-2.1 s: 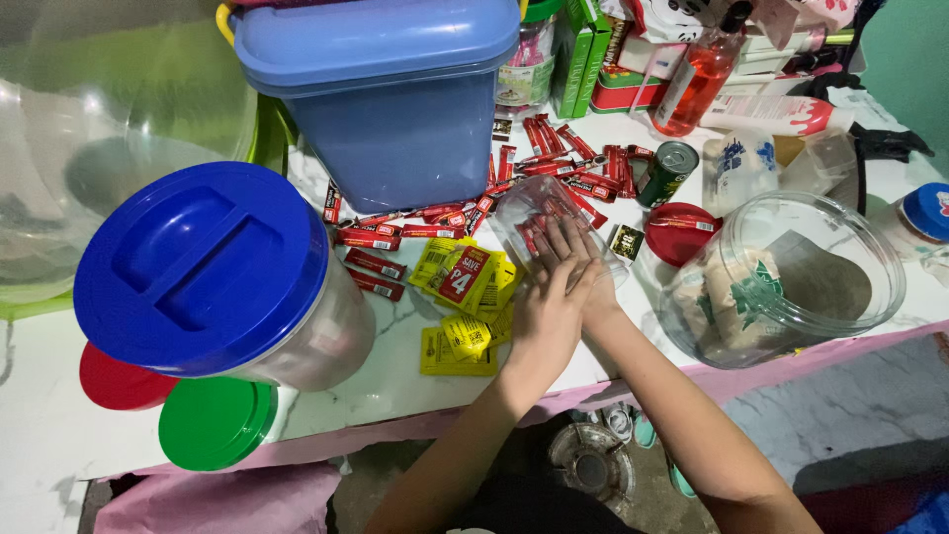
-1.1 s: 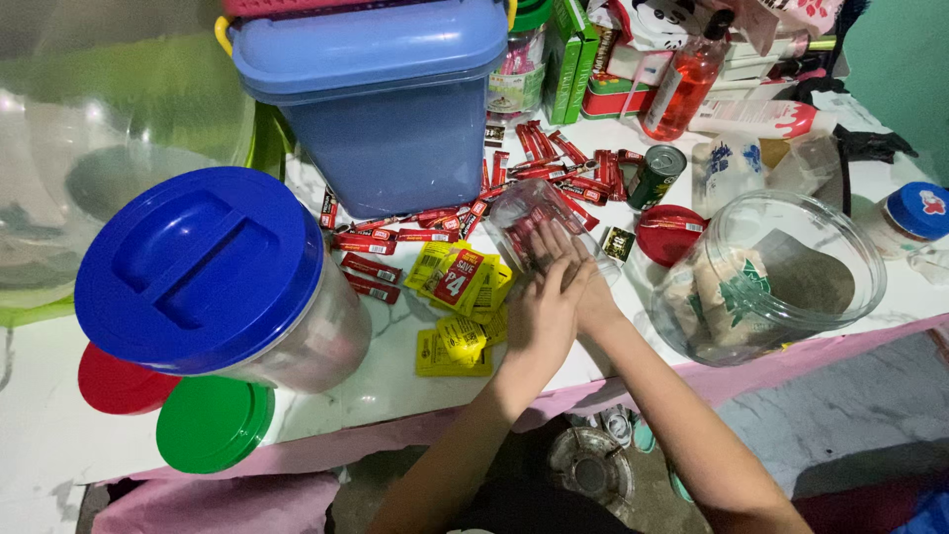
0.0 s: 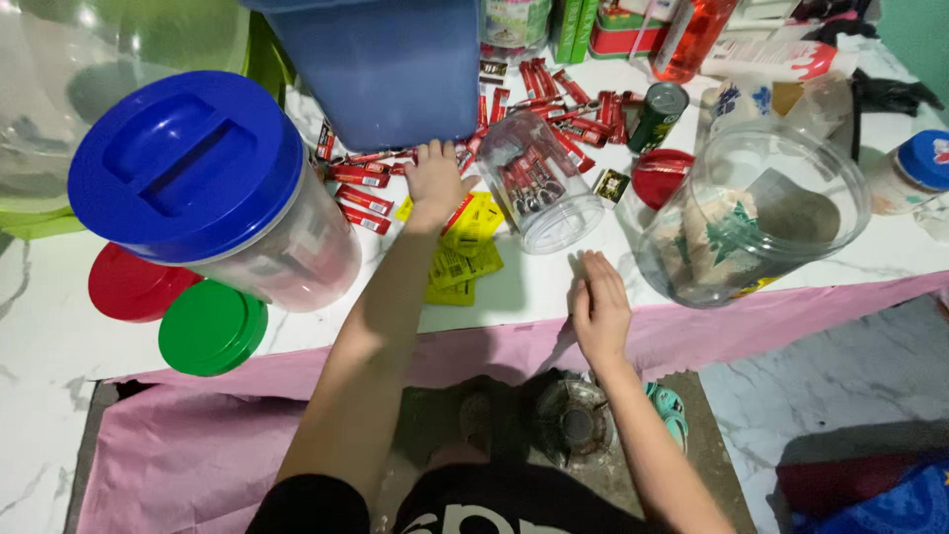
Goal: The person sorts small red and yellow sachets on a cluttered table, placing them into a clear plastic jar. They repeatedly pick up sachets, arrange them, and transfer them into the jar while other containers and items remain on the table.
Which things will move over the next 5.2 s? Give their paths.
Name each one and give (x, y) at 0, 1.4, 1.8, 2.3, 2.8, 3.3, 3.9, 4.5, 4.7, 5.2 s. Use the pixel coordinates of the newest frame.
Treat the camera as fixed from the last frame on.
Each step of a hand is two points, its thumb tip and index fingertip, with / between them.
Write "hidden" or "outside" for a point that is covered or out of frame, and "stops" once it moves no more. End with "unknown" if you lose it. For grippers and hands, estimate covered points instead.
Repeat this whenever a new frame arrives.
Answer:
bunch of red stick sachets: (427, 166) (373, 159) (431, 188) (488, 223) (454, 238) (487, 269) (495, 290) (446, 263) (433, 247) (417, 204)
red coffee stick sachet: hidden (537, 182) (505, 191) (515, 250) (560, 230) (532, 282) (611, 323) (725, 281) (463, 229) (463, 205)
left hand: (473, 176)/(447, 146) (410, 155)/(416, 165) (471, 197)/(460, 218) (512, 237)/(507, 230) (485, 243)/(493, 227) (500, 273)/(507, 280) (528, 291)/(523, 317) (476, 264)/(477, 275) (465, 249)/(459, 260) (410, 199)/(434, 221)
right hand: (584, 284)/(585, 257) (554, 212)/(551, 233) (549, 199)/(547, 211) (529, 196)/(537, 204) (593, 258)/(582, 263) (587, 290)/(591, 312) (581, 290)/(604, 308) (625, 271)/(610, 299) (506, 231)/(524, 250) (494, 204)/(511, 222)

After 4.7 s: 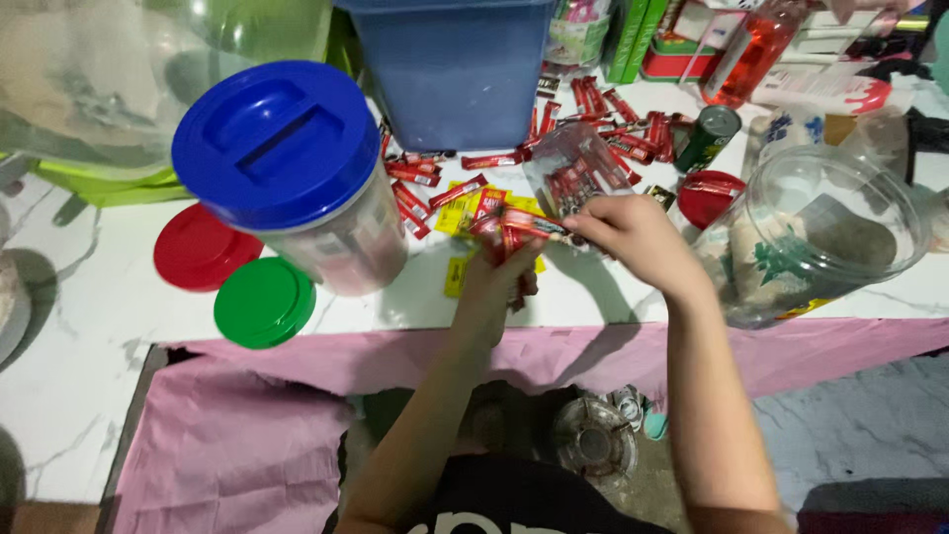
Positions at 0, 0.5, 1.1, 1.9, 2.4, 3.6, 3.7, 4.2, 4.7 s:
bunch of red stick sachets: (501, 242) (487, 201) (496, 173) (545, 165) (485, 162) (547, 179) (542, 168) (508, 138) (518, 158)
red coffee stick sachet: (535, 225) (533, 205) (543, 162) (589, 176) (749, 224) (615, 195) (610, 191) (748, 142) (629, 170)
left hand: (532, 246)/(523, 257) (481, 195)/(501, 217) (526, 172)/(523, 183) (580, 162)/(575, 186) (517, 163)/(510, 202) (571, 196)/(585, 176) (563, 184)/(573, 169) (539, 143)/(539, 148) (554, 162)/(558, 158)
right hand: (579, 230)/(593, 251) (565, 205)/(578, 224) (573, 180)/(572, 193) (617, 201)/(608, 205) (730, 255)/(722, 265) (655, 198)/(658, 205) (653, 198)/(656, 206) (744, 185)/(735, 193) (691, 194)/(692, 207)

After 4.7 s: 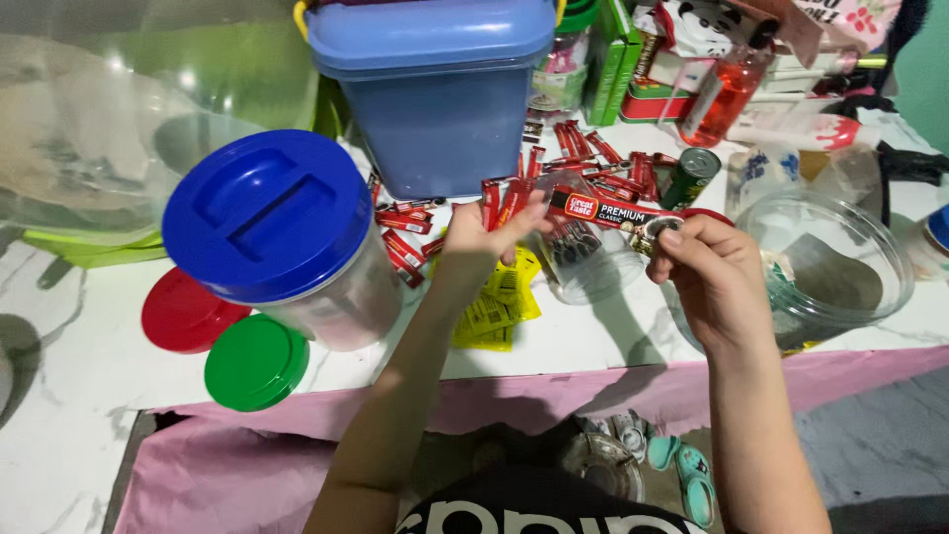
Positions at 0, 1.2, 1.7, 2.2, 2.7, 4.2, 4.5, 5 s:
bunch of red stick sachets: (503, 205) (507, 209) (522, 168) (519, 185) (475, 257) (464, 244) (465, 279) (442, 268)
red coffee stick sachet: (611, 214) (592, 229) (687, 283) (596, 243) (586, 231) hidden hidden hidden
red coffee stick sachet: hidden hidden hidden hidden hidden (511, 278) (537, 272) (522, 273)
left hand: (538, 209)/(542, 202) (531, 213)/(549, 213) (538, 183)/(545, 172) (537, 192)/(543, 175) (491, 263)/(495, 248) (484, 237)/(508, 259) (509, 279)/(517, 271) (465, 258)/(486, 250)
right hand: (672, 235)/(674, 248) (633, 259)/(636, 265) (710, 311)/(702, 329) (609, 256)/(599, 259) (599, 238)/(592, 236) (537, 284)/(516, 306) (545, 280)/(548, 275) (515, 269)/(514, 277)

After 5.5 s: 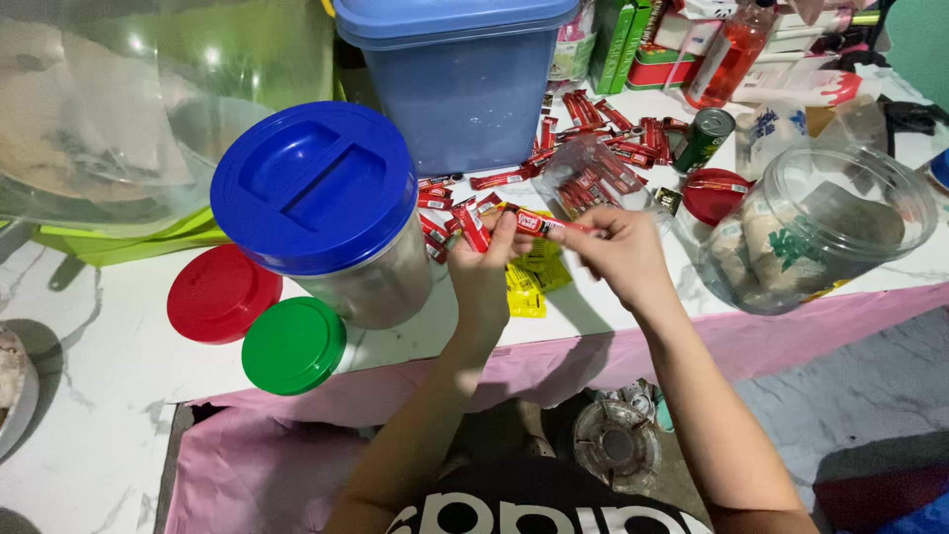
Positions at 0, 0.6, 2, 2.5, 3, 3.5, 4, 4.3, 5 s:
small clear plastic jar: (596, 184) (596, 184) (596, 184) (596, 184) (595, 196) (607, 193) (608, 189) (617, 190) (593, 189)
bunch of red stick sachets: (473, 227) (523, 241) hidden hidden hidden hidden hidden hidden hidden
red coffee stick sachet: (541, 225) (642, 245) (597, 205) (594, 198) hidden hidden hidden hidden hidden
red coffee stick sachet: hidden hidden (529, 281) (552, 278) (606, 259) (648, 242) (645, 244) (624, 238) (537, 229)
left hand: (507, 220)/(518, 222) (554, 236)/(566, 232) (547, 274)/(550, 281) (573, 270)/(575, 278) (612, 264)/(609, 229) (626, 251)/(656, 205) (623, 264)/(652, 215) (633, 244)/(632, 212) (542, 235)/(550, 242)
right hand: (560, 233)/(564, 242) (698, 242)/(683, 251) (596, 221)/(586, 224) (591, 214)/(588, 218) (607, 241)/(597, 227) (589, 237)/(576, 206) (615, 245)/(614, 201) (668, 277)/(661, 253) (562, 252)/(563, 227)

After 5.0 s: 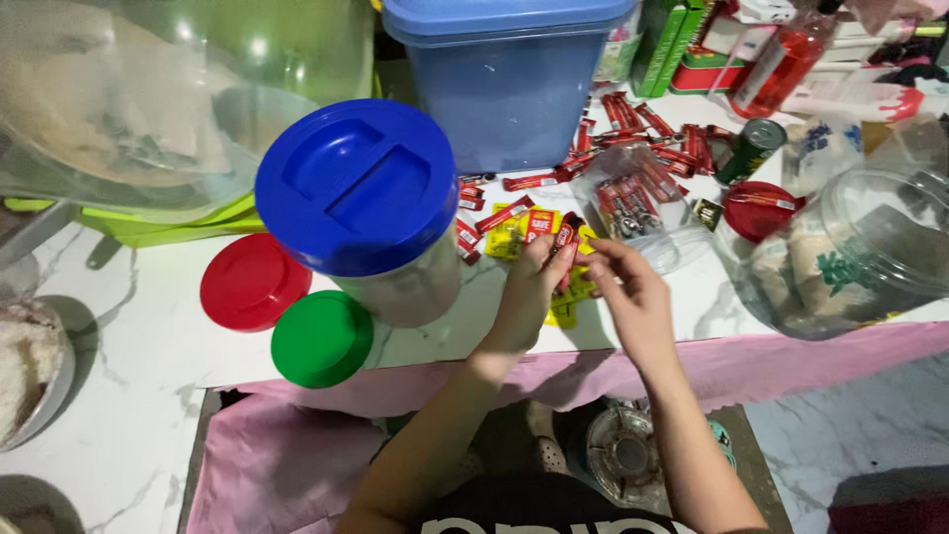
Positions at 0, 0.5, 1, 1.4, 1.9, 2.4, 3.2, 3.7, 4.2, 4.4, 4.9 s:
red coffee stick sachet: (566, 240) (540, 239) (563, 250) (559, 251) (559, 250) (685, 300) (628, 215) (630, 206) hidden hidden hidden
left hand: (572, 247)/(578, 254) (531, 237)/(543, 244) (537, 244)/(544, 248) (541, 246)/(541, 249) (541, 245)/(543, 249) (515, 230)/(528, 228) (523, 268)/(532, 264) (461, 316)/(455, 320) (341, 270)/(271, 205) (327, 274)/(280, 220) (249, 321)/(163, 277)
right hand: (591, 267)/(594, 240) (553, 274)/(549, 268) (593, 259)/(590, 268) (600, 256)/(596, 267) (600, 257)/(593, 272) (713, 327)/(699, 323) (630, 225)/(621, 229) (648, 248)/(640, 239) (494, 302)/(493, 253) (429, 310)/(451, 249) (432, 320)/(437, 261)

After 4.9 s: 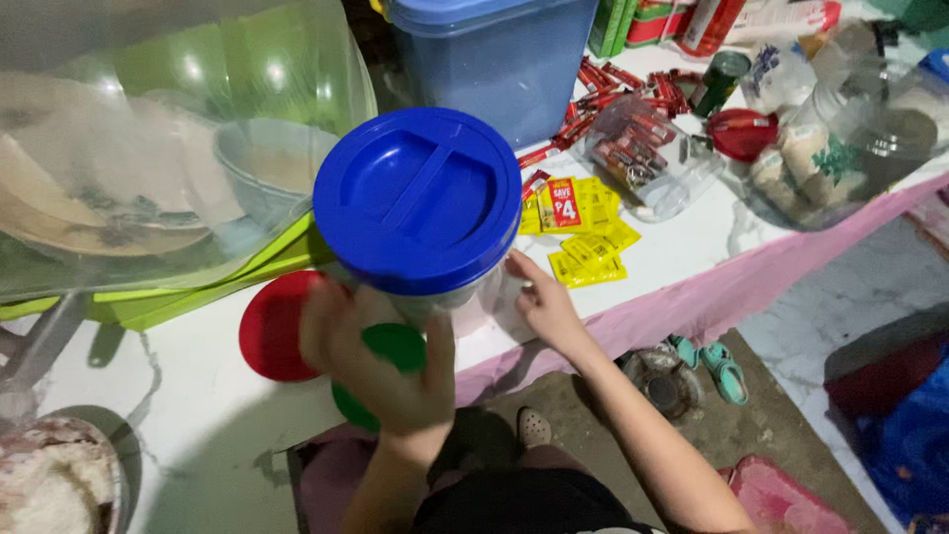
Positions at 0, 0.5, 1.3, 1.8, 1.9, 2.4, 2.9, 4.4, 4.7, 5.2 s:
large clear canister with blue lid: (423, 223) (457, 211) (457, 211) (404, 228) (384, 238) (316, 272) stops
green round lid: (383, 371) (385, 370) (261, 428) stops
handful of red stick sachets: hidden hidden hidden (622, 197) (627, 205) (589, 217) (562, 210) (551, 193) (550, 193) (568, 225)
red coffee stick sachet: hidden hidden hidden hidden hidden hidden (651, 223) (622, 188) (583, 192) (607, 177)
left hand: (440, 324)/(353, 301) (438, 384)/(392, 331) (534, 346)/(537, 330) (539, 196)/(528, 234) (532, 204)/(510, 222) (550, 209)/(560, 207) (566, 177)/(568, 179) (560, 165)/(565, 173) (578, 176)/(577, 188) (595, 210)/(598, 217)
right hand: (523, 301)/(515, 244) (511, 219)/(503, 191) (528, 196)/(530, 190) (642, 196)/(624, 190) (649, 203)/(628, 196) (604, 224)/(596, 208) (661, 214)/(644, 219) (630, 189)/(617, 194) (605, 200)/(598, 198) (607, 174)/(599, 171)

